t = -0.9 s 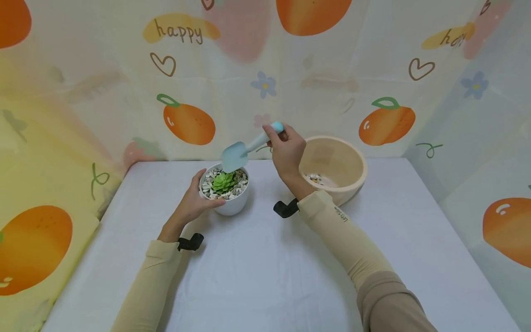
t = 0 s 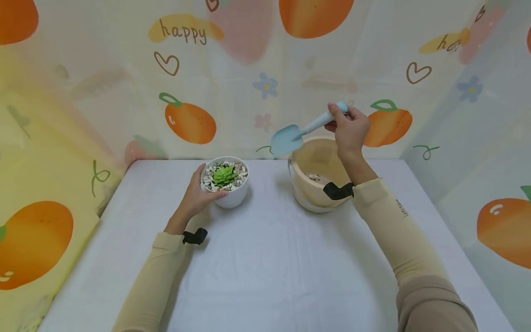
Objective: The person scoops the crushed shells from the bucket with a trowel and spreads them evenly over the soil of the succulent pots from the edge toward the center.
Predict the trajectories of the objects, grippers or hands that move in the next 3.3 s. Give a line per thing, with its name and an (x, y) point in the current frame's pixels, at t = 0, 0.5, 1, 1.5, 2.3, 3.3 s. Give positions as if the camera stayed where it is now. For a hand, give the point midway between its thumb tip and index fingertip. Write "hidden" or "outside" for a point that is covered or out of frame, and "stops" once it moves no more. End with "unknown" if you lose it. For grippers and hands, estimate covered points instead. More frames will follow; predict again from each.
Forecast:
light blue trowel: (305, 130) (332, 131) (344, 138) (343, 148) (337, 158) (328, 165)
right hand: (324, 105) (353, 105) (364, 111) (359, 122) (352, 133) (334, 147)

